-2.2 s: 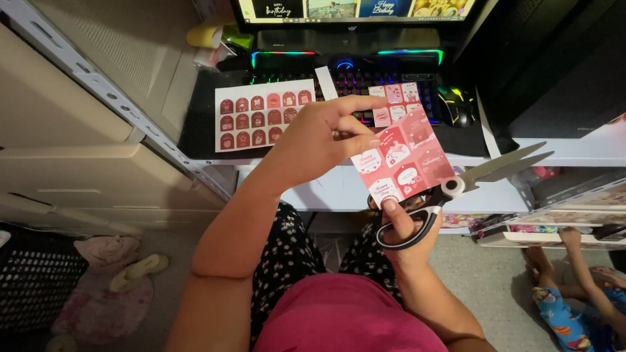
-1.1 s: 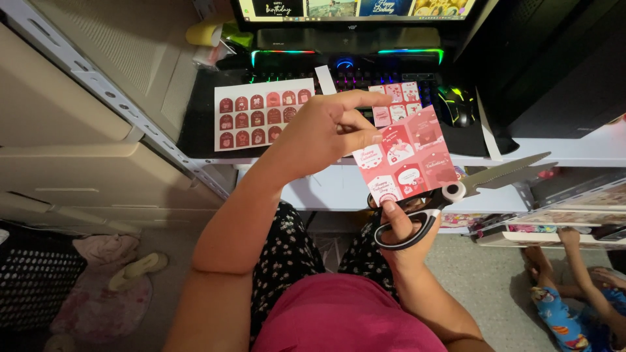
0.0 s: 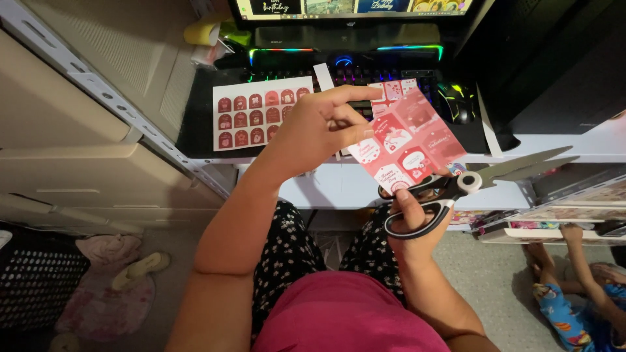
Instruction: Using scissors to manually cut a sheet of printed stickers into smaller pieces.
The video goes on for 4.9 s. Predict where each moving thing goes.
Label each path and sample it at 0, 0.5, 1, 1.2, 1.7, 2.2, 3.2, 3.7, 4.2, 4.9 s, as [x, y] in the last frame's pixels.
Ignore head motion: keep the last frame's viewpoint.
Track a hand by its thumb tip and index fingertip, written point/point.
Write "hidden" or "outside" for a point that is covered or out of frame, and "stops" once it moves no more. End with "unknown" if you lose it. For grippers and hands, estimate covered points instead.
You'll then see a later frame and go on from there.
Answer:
pink Valentine sticker sheet: [405, 143] [360, 159] [336, 145] [328, 146] [311, 136] stops
black and white scissors: [468, 181] [481, 133] [419, 163] [373, 200] [362, 214] [361, 214] [357, 215] stops
left hand: [368, 133]/[382, 96] [352, 193]/[356, 160] [346, 176]/[337, 175] [348, 169]/[343, 174] [335, 168]/[329, 148] [332, 166]/[330, 156] [332, 168]/[326, 155] [330, 166]/[327, 171] [331, 165]/[327, 165] [331, 166]/[326, 164]
right hand: [396, 180]/[429, 167] [401, 153]/[445, 120] [389, 196]/[383, 176] [360, 239]/[350, 202] [358, 254]/[341, 216] [355, 254]/[341, 215] [353, 255]/[336, 217] stops

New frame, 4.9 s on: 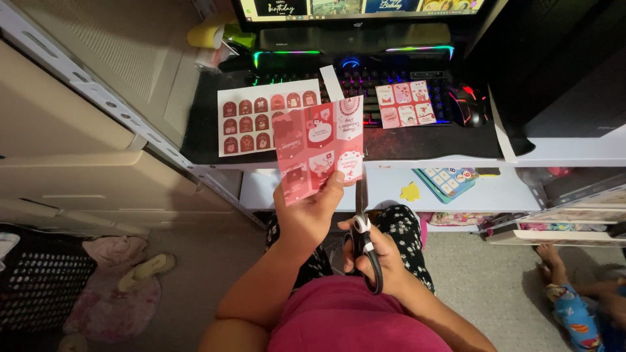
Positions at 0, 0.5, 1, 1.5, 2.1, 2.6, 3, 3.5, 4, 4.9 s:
pink Valentine sticker sheet: [320, 149] [325, 148] [345, 143] [352, 142] [344, 144] [331, 149] [305, 152] stops
black and white scissors: [361, 223] [365, 224] [375, 225] [378, 226] [376, 225] [367, 225] [347, 224] stops
left hand: [338, 176]/[333, 174] [343, 175]/[339, 168] [358, 173]/[356, 169] [365, 175]/[367, 167] [357, 173]/[353, 168] [345, 178]/[343, 188] [323, 179]/[318, 188] [320, 181]/[316, 188] [323, 180]/[319, 183] [324, 178]/[321, 185]
right hand: [361, 264]/[340, 226] [360, 264]/[344, 225] [368, 263]/[354, 225] [371, 263]/[356, 227] [371, 263]/[353, 225] [364, 264]/[345, 225] [349, 265]/[326, 228] stops

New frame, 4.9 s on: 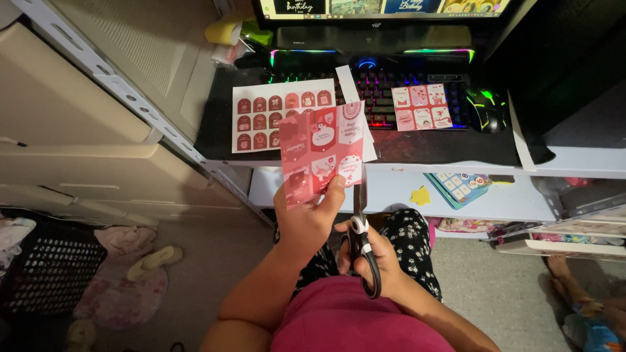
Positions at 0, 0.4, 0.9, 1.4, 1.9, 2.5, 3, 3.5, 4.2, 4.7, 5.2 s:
pink Valentine sticker sheet: [323, 153] [324, 153] [324, 156] [323, 156] [324, 155] [327, 157] [331, 160] [326, 162] [333, 162] [337, 166] [337, 166]
left hand: [339, 180]/[335, 187] [339, 179]/[338, 184] [339, 180]/[337, 185] [339, 181]/[336, 187] [340, 180]/[337, 190] [343, 181]/[340, 192] [345, 185]/[341, 198] [347, 191]/[328, 167] [345, 195]/[332, 159] [351, 198]/[340, 162] [351, 197]/[338, 163]
right hand: [360, 265]/[337, 228] [360, 263]/[338, 227] [356, 262]/[338, 228] [355, 262]/[338, 228] [354, 261]/[339, 228] [359, 262]/[339, 227] [357, 260]/[341, 227] [356, 259]/[343, 228] [362, 264]/[346, 229] [362, 261]/[350, 224] [358, 259]/[349, 225]

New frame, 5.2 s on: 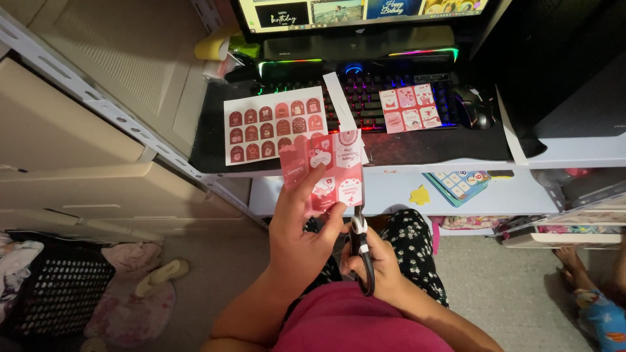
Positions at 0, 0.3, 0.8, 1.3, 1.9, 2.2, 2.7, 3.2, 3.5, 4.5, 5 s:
pink Valentine sticker sheet: [322, 173] [322, 176] [323, 182] [326, 185] [329, 184] [329, 185] [332, 188] stops
left hand: [339, 203]/[322, 171] [328, 206]/[320, 179] [328, 208]/[322, 179] [332, 211]/[327, 184] [334, 209]/[327, 181] [334, 209]/[328, 182] [334, 214]/[331, 188] stops

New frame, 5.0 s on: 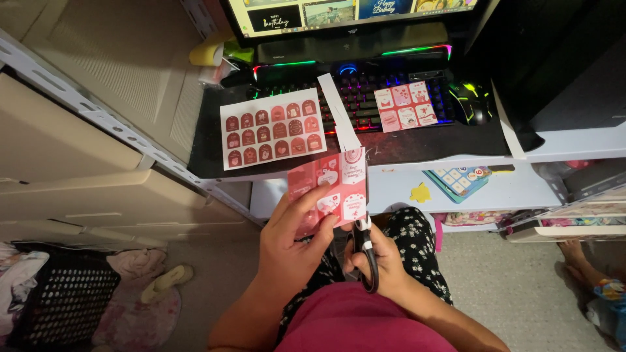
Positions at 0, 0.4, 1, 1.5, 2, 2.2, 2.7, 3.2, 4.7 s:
pink Valentine sticker sheet: [328, 192] [330, 193] [330, 196] [334, 196] [332, 195] [335, 197] [335, 200] [330, 196] [337, 174]
black and white scissors: [363, 223] [365, 226] [367, 226] [370, 223] [371, 222] [373, 222] [388, 199] [420, 163] [403, 201]
left hand: [332, 216]/[327, 189] [333, 218]/[328, 191] [331, 221]/[327, 192] [334, 222]/[331, 194] [333, 219]/[329, 192] [335, 222]/[332, 193] [332, 223]/[328, 190] [321, 216]/[305, 144] [309, 199]/[307, 167]
right hand: [355, 260]/[343, 229] [360, 263]/[345, 220] [363, 263]/[347, 217] [361, 257]/[349, 214] [364, 255]/[352, 211] [362, 254]/[350, 214] [375, 231]/[371, 212] [372, 203]/[391, 168] [378, 232]/[377, 201]

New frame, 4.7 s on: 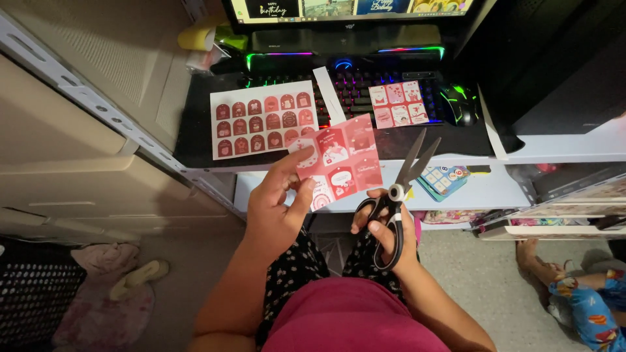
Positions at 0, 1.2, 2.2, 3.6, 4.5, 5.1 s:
pink Valentine sticker sheet: [336, 162] [371, 169] [352, 180] [311, 128] stops
black and white scissors: [396, 193] [416, 173] [440, 150] [363, 203] stops
left hand: [307, 187]/[307, 154] [348, 194]/[328, 150] [330, 180]/[304, 128] [308, 148]/[298, 123] stops
right hand: [371, 223]/[371, 192] [374, 190]/[399, 170] [384, 177]/[408, 144] [363, 241]/[342, 209] stops

